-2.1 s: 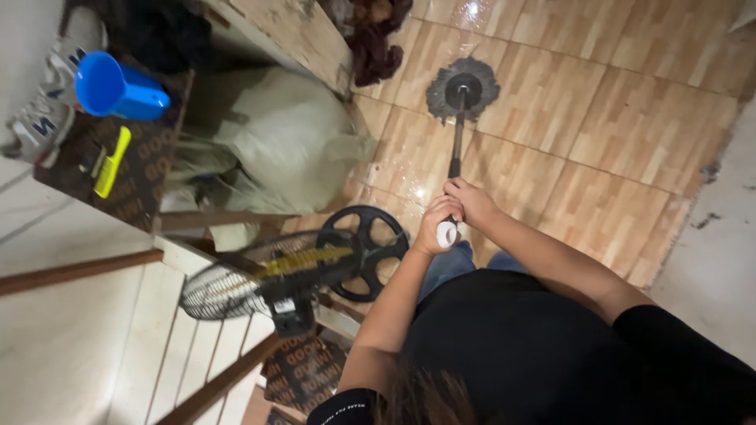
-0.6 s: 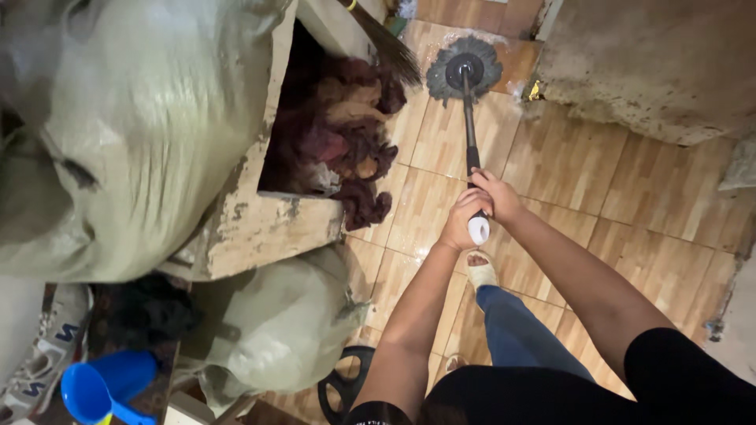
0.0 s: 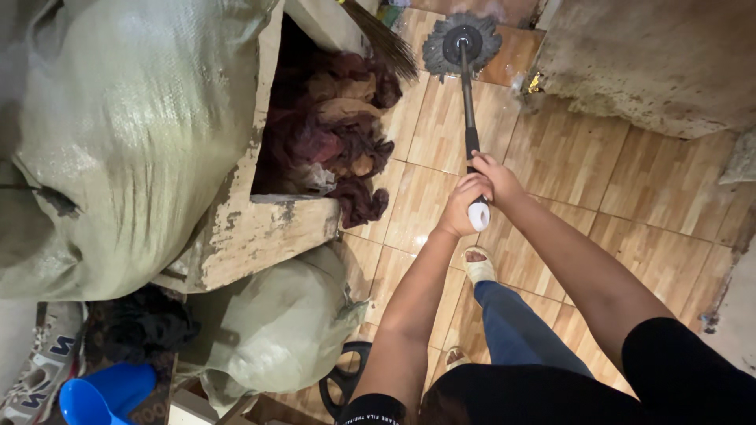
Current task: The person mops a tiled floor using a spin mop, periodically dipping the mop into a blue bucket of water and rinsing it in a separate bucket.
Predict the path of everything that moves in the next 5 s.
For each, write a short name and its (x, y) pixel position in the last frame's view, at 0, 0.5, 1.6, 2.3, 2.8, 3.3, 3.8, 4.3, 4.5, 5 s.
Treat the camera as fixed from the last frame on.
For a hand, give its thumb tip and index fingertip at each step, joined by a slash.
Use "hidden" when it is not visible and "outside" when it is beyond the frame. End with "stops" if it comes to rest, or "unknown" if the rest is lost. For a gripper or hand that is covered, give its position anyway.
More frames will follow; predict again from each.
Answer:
spin mop with grey head: (468, 100) (463, 179) outside outside outside (407, 410) (424, 312) (436, 209) (438, 153) (432, 61)
left hand: (486, 204)/(486, 197) (489, 307)/(485, 294) outside outside outside outside outside/(416, 424) (429, 318)/(431, 321) (430, 258)/(431, 265) (418, 155)/(419, 163)
right hand: (472, 172)/(470, 157) (476, 248)/(471, 232) outside outside outside outside (411, 367)/(406, 356) (426, 281)/(417, 265) (424, 236)/(420, 219) (415, 166)/(413, 152)

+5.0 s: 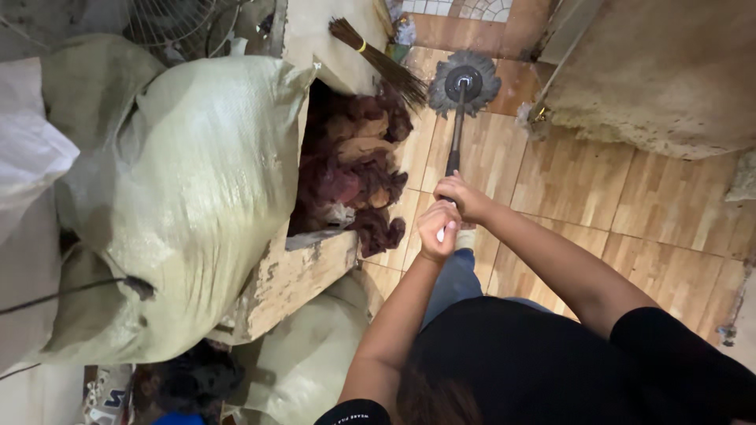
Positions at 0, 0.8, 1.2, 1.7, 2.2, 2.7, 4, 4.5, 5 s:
spin mop with grey head: (457, 128) (474, 151) (496, 241) (529, 325) (545, 393) outside outside outside outside
left hand: (454, 219)/(455, 226) (473, 245)/(471, 255) (498, 346)/(497, 355) outside outside outside outside outside outside
right hand: (441, 215)/(439, 201) (454, 238)/(454, 220) (472, 312)/(472, 296) (509, 390)/(509, 369) outside/(520, 417) outside outside outside outside

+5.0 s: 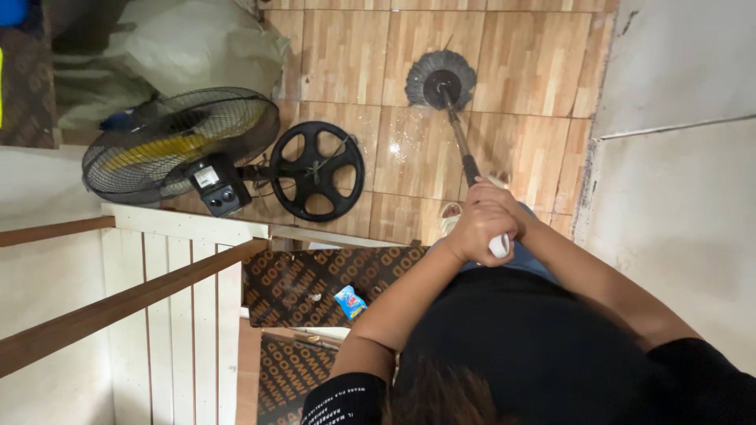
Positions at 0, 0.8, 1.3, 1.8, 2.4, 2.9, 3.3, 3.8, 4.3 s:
spin mop with grey head: (458, 132) (504, 223) (502, 281) (498, 362) outside outside outside outside (467, 393)
left hand: (510, 241)/(508, 236) (582, 343)/(586, 336) (584, 398)/(583, 393) outside outside outside outside outside outside
right hand: (477, 221)/(470, 210) (536, 296)/(534, 291) (532, 349)/(529, 342) (506, 380)/(501, 384) outside outside outside outside outside/(461, 418)

